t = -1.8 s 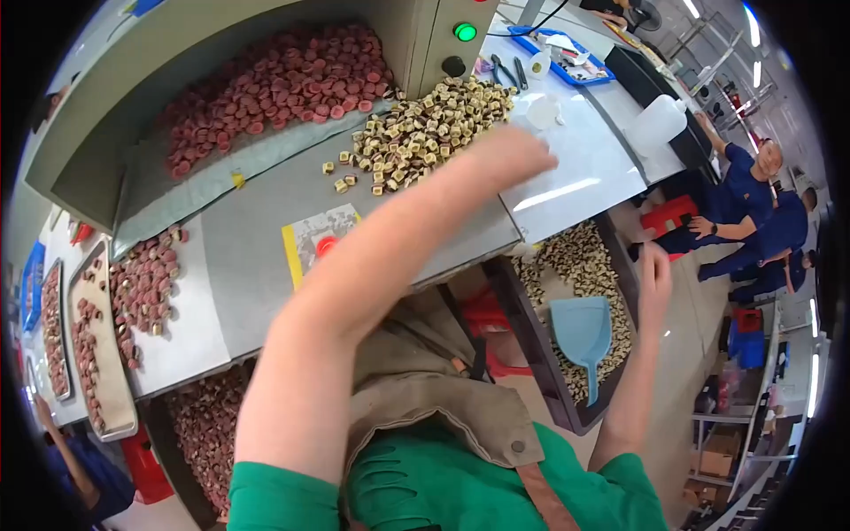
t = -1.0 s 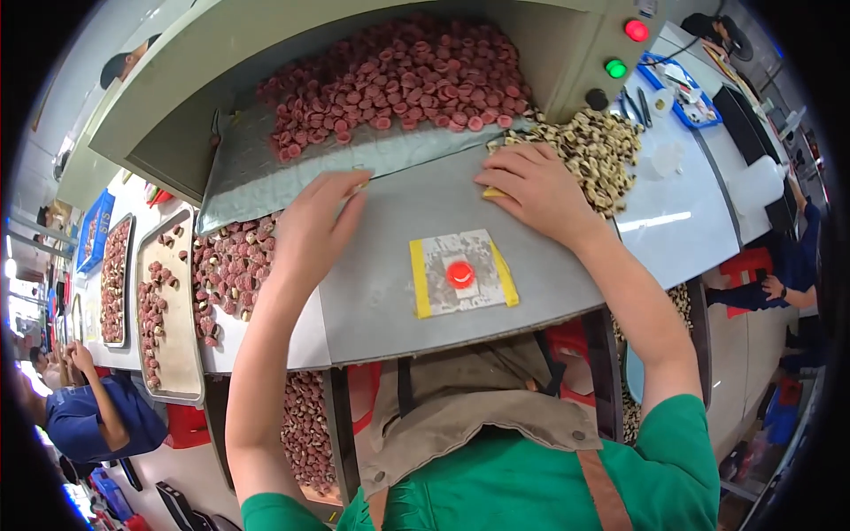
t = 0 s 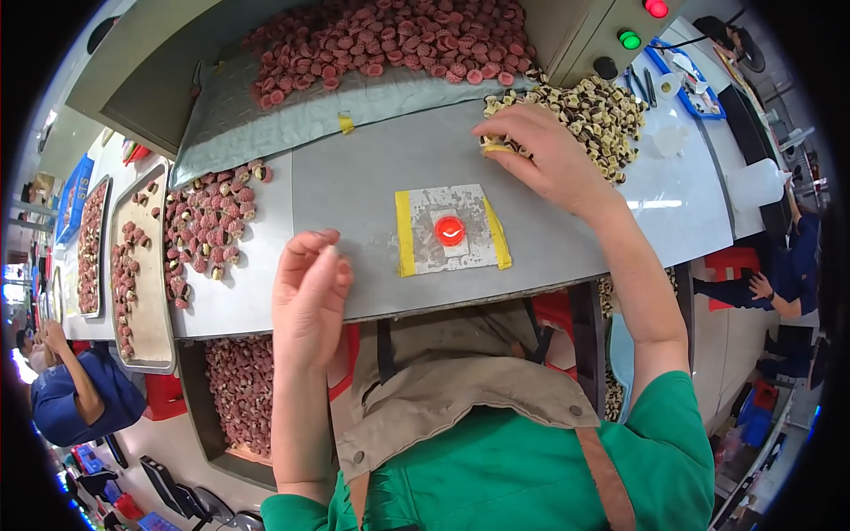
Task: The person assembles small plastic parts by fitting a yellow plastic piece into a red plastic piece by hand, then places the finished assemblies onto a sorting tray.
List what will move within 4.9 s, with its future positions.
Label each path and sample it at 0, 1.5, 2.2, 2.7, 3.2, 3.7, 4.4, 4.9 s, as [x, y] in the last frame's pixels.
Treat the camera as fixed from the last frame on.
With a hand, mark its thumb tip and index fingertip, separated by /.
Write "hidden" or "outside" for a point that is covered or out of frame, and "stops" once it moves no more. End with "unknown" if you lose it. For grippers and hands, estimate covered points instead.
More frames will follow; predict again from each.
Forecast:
red plastic cap: [328, 239] [383, 233] [391, 237] [406, 239] [426, 255] [436, 258] [361, 254] hidden
yellow and brown plastic piece: hidden [496, 191] [439, 231] [412, 237] [431, 257] [444, 262] [366, 253] hidden
left hand: [322, 253]/[319, 234] [361, 241]/[381, 208] [372, 245]/[386, 213] [385, 239]/[408, 220] [413, 260]/[408, 215] [447, 273]/[420, 220] [359, 266]/[344, 234] [135, 268]/[126, 265]
right hand: [497, 155]/[485, 134] [513, 198]/[502, 184] [462, 240]/[444, 222] [426, 242]/[417, 220] [426, 270]/[425, 235] [442, 266]/[436, 248] [460, 262]/[443, 221] [511, 163]/[493, 136]

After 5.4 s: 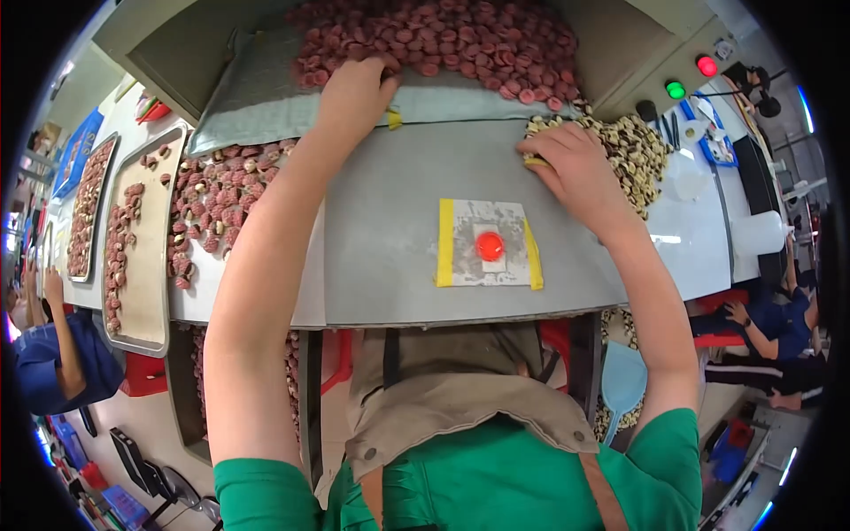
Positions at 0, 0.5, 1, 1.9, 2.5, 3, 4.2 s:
red plastic cap: hidden [414, 223] [465, 247] [453, 249] [468, 254] [482, 262] hidden
yellow and brown plastic piece: hidden [549, 229] [540, 223] [489, 251] [476, 257] [488, 265] hidden
left hand: [392, 83]/[387, 66] [411, 226]/[416, 206] [445, 247]/[462, 222] [443, 257]/[454, 225] [454, 251]/[471, 238] [473, 267]/[473, 235] [143, 217]/[132, 213]
right hand: [538, 168]/[530, 148] [564, 232]/[553, 215] [556, 232]/[546, 210] [509, 260]/[498, 244] [493, 266]/[483, 244] [490, 279]/[496, 249] [553, 183]/[550, 164]

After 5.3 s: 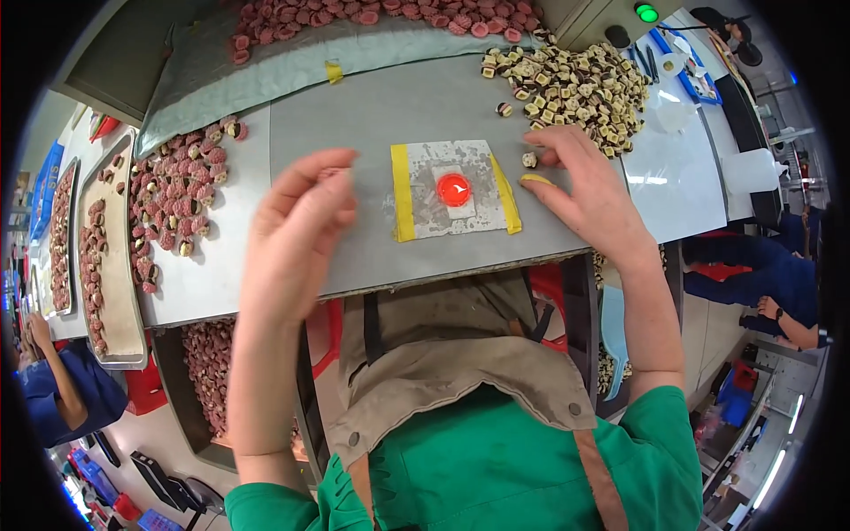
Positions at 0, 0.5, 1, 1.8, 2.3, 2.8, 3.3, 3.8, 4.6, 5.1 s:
red plastic cap: [332, 177] [413, 192] [406, 192] [395, 191] [419, 195] [423, 189] [432, 192] [467, 227] hidden hidden
yellow and brown plastic piece: [529, 159] [527, 168] [525, 168] [447, 194] [438, 183] [436, 188] [445, 193] [474, 233] hidden hidden
yellow and brown plastic piece: [505, 109] [505, 109] [505, 109] [505, 109] [505, 109] [505, 109] [505, 109] [505, 109] [505, 109] [527, 160]
left hand: [329, 173]/[346, 149] [386, 193]/[411, 165] [388, 201]/[402, 163] [380, 199]/[396, 170] [390, 190]/[420, 173] [406, 199]/[417, 174] [421, 212]/[411, 175] [471, 243]/[438, 169] [116, 235]/[115, 238] [245, 67]/[239, 48]
right hand: [542, 180]/[535, 145] [536, 178]/[531, 161] [537, 177]/[535, 158] [467, 198]/[447, 181] [455, 194]/[441, 163] [445, 207]/[441, 175] [448, 211]/[451, 179] [453, 244]/[462, 213] [543, 135]/[537, 105] [535, 168]/[531, 142]

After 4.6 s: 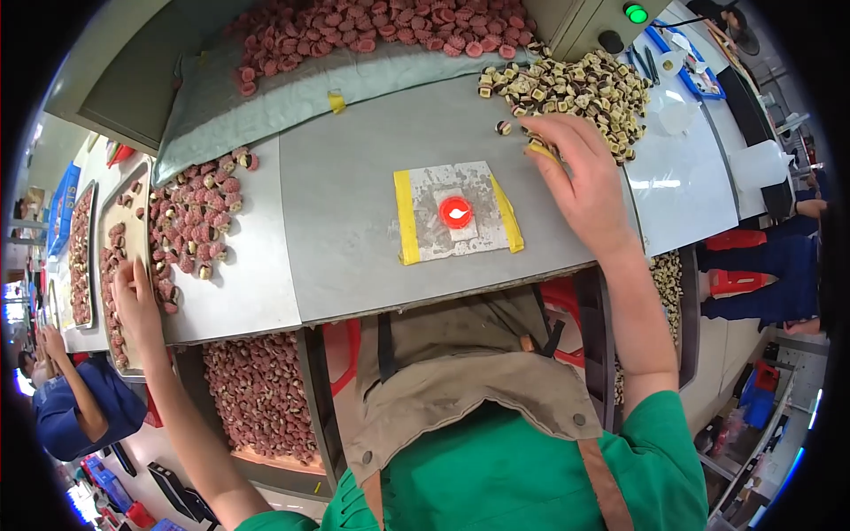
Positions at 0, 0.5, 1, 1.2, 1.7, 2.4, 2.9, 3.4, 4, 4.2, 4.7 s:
red plastic cap: hidden hidden hidden hidden [392, 216] [407, 227] [428, 232] [461, 252] [117, 231] hidden hidden
yellow and brown plastic piece: [503, 127] [526, 180] [529, 171] [526, 174] [458, 215] [447, 214] [450, 230] [477, 257] hidden hidden hidden
left hand: [137, 263]/[136, 265] [249, 106]/[242, 88] [290, 76]/[282, 71] [273, 87]/[268, 78] [373, 221]/[390, 189] [380, 229]/[405, 202] [413, 244]/[414, 211] [469, 270]/[429, 198] [133, 238]/[130, 233] [121, 267]/[114, 261] [365, 61]/[354, 47]
right hand: [535, 156]/[526, 127] [531, 189]/[524, 163] [545, 186]/[538, 158] [542, 185]/[533, 169] [475, 225]/[455, 208] [447, 232]/[434, 204] [436, 252]/[434, 218] [455, 263]/[456, 238] [545, 168]/[544, 136] [543, 148]/[539, 130] [524, 210]/[527, 190]

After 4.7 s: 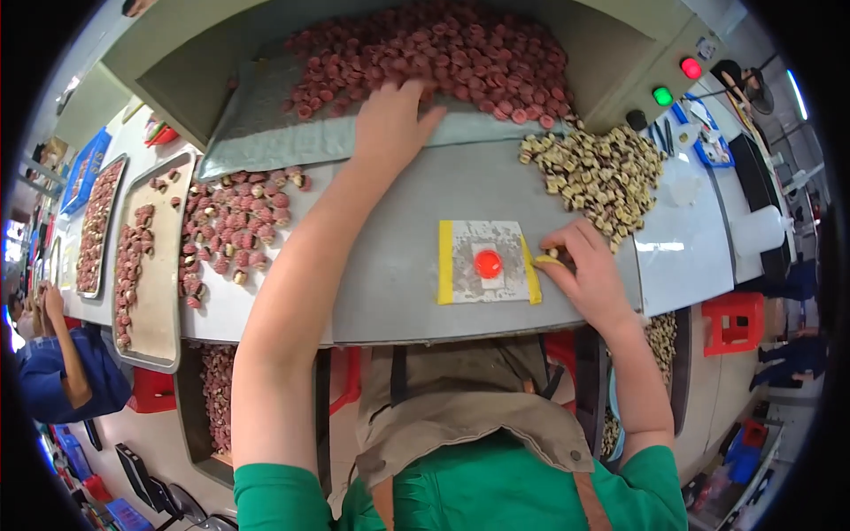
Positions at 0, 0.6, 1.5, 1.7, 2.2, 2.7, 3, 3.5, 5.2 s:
red plastic cap: hidden [442, 217] [458, 263] [457, 261] [467, 267] [479, 274] [492, 289] [487, 296] hidden
yellow and brown plastic piece: [551, 252] [554, 256] [485, 265] [480, 266] [494, 260] [486, 275] [500, 294] [493, 300] hidden
left hand: [427, 108]/[418, 93] [437, 216]/[439, 203] [439, 266]/[453, 238] [441, 267]/[453, 239] [450, 267]/[465, 247] [473, 284]/[474, 257] [491, 301]/[469, 239] [487, 301]/[474, 251] [399, 149]/[391, 133]
right hand: [546, 264]/[551, 246] [563, 267]/[561, 241] [504, 275]/[495, 256] [495, 272]/[488, 256] [496, 274]/[494, 251] [489, 288]/[491, 265] [483, 306]/[488, 276] [492, 303]/[498, 276] [557, 264]/[554, 245]

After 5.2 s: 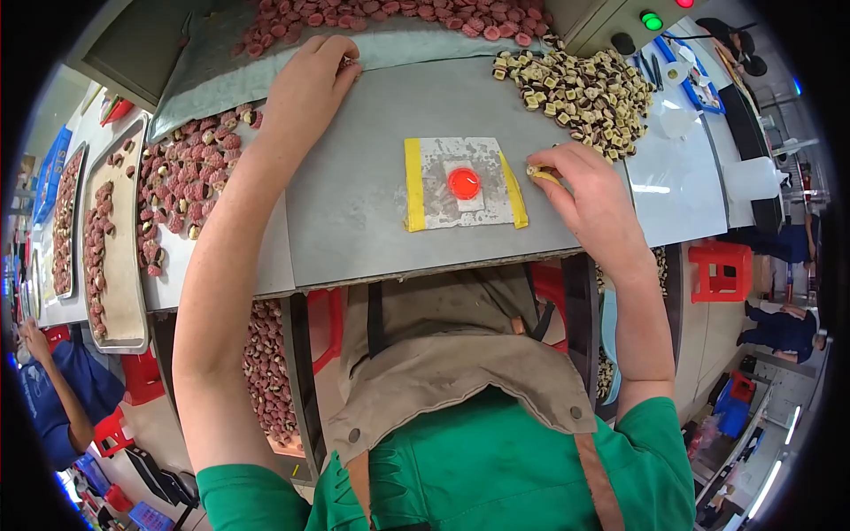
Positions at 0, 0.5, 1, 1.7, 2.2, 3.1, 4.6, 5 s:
red plastic cap: [347, 61] [415, 168] [420, 178] [437, 180] [468, 208] [439, 222] hidden hidden
yellow and brown plastic piece: [534, 171] [465, 185] [464, 181] [446, 180] [477, 213] [446, 223] hidden hidden
red plastic cap: hidden hidden hidden hidden hidden hidden [381, 143] [433, 178]
yellow and brown plastic piece: hidden [555, 150] [555, 150] [555, 150] [555, 150] [555, 150] hidden [536, 159]
left hand: [358, 67]/[350, 51] [392, 170]/[412, 148] [400, 181]/[417, 155] [425, 186]/[440, 165] [465, 210]/[437, 154] [436, 229]/[420, 175] [369, 148]/[373, 118] [415, 175]/[434, 151]
right hand: [547, 183]/[543, 162] [488, 195]/[470, 174] [486, 191]/[471, 169] [461, 194]/[453, 165] [460, 231]/[464, 192] [470, 234]/[469, 199] [545, 173]/[538, 150] [549, 171]/[547, 144]

